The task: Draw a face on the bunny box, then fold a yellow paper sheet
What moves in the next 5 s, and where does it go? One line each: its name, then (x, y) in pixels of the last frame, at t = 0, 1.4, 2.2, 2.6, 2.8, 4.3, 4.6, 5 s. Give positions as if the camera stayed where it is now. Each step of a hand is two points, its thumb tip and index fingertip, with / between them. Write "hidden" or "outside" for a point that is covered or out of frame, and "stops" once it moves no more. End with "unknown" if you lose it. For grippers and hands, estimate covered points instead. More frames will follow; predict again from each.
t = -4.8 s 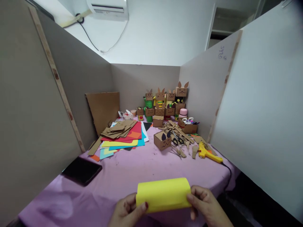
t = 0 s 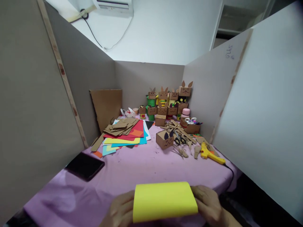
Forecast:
yellow paper sheet: (164, 201) (162, 181) (166, 179) (163, 181) (159, 181) (162, 179) stops
left hand: (142, 204)/(149, 202) (146, 178)/(144, 169) (165, 193)/(166, 173) (163, 190)/(163, 172) (138, 169)/(140, 160) (149, 185)/(160, 177) unknown
right hand: (193, 201)/(181, 198) (174, 177)/(179, 185) (181, 172)/(178, 166) (168, 190)/(166, 172) (168, 190)/(169, 166) (166, 186)/(163, 166) (167, 185)/(162, 171) (168, 185)/(165, 170)

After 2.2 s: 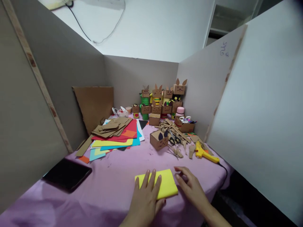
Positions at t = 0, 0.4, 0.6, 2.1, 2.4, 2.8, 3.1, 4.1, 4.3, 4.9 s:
yellow paper sheet: (160, 184) (158, 187) (152, 187) (156, 185) (157, 186) (158, 184) (163, 187) (159, 187) (158, 188) (155, 187)
left hand: (159, 200)/(161, 177) (157, 196)/(157, 176) (130, 175)/(132, 165) (142, 192)/(154, 181) unknown
right hand: (176, 176)/(173, 169) (162, 196)/(160, 176) (162, 196)/(163, 171) (160, 191)/(158, 170) (161, 189)/(156, 175) (163, 191)/(160, 174) (174, 199)/(177, 185) (173, 194)/(172, 179) (174, 194)/(173, 179) (173, 193)/(170, 179)

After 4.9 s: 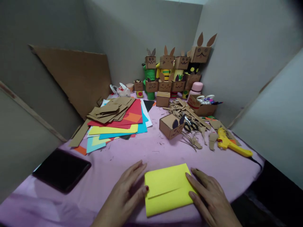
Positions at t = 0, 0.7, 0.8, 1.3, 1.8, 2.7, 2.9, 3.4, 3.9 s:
yellow paper sheet: (169, 189) (169, 188) (169, 188) (169, 188) (170, 188) (175, 193) (174, 194) (177, 188) (173, 189)
left hand: (144, 186)/(147, 168) (149, 197)/(149, 177) (150, 198)/(152, 181) (149, 190)/(150, 180) (150, 189)/(148, 179) (155, 205)/(152, 208) (150, 199)/(143, 182) (162, 193)/(168, 179) (162, 184)/(167, 177)
right hand: (191, 194)/(186, 175) (191, 194)/(186, 177) (191, 195)/(186, 177) (198, 188)/(194, 170) (196, 179)/(193, 165) (210, 193)/(208, 165) (205, 190)/(203, 165) (194, 183)/(191, 165) (194, 207)/(186, 199)

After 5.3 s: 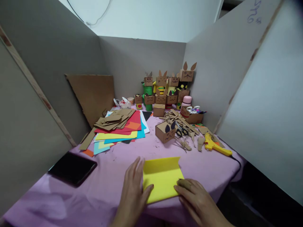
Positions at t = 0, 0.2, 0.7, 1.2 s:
left hand: (148, 183)/(146, 162) (160, 197)/(166, 186) (161, 196)/(166, 185) unknown
right hand: (184, 197)/(173, 189) (184, 197)/(174, 190) (208, 161)/(205, 154) (210, 145)/(211, 140)

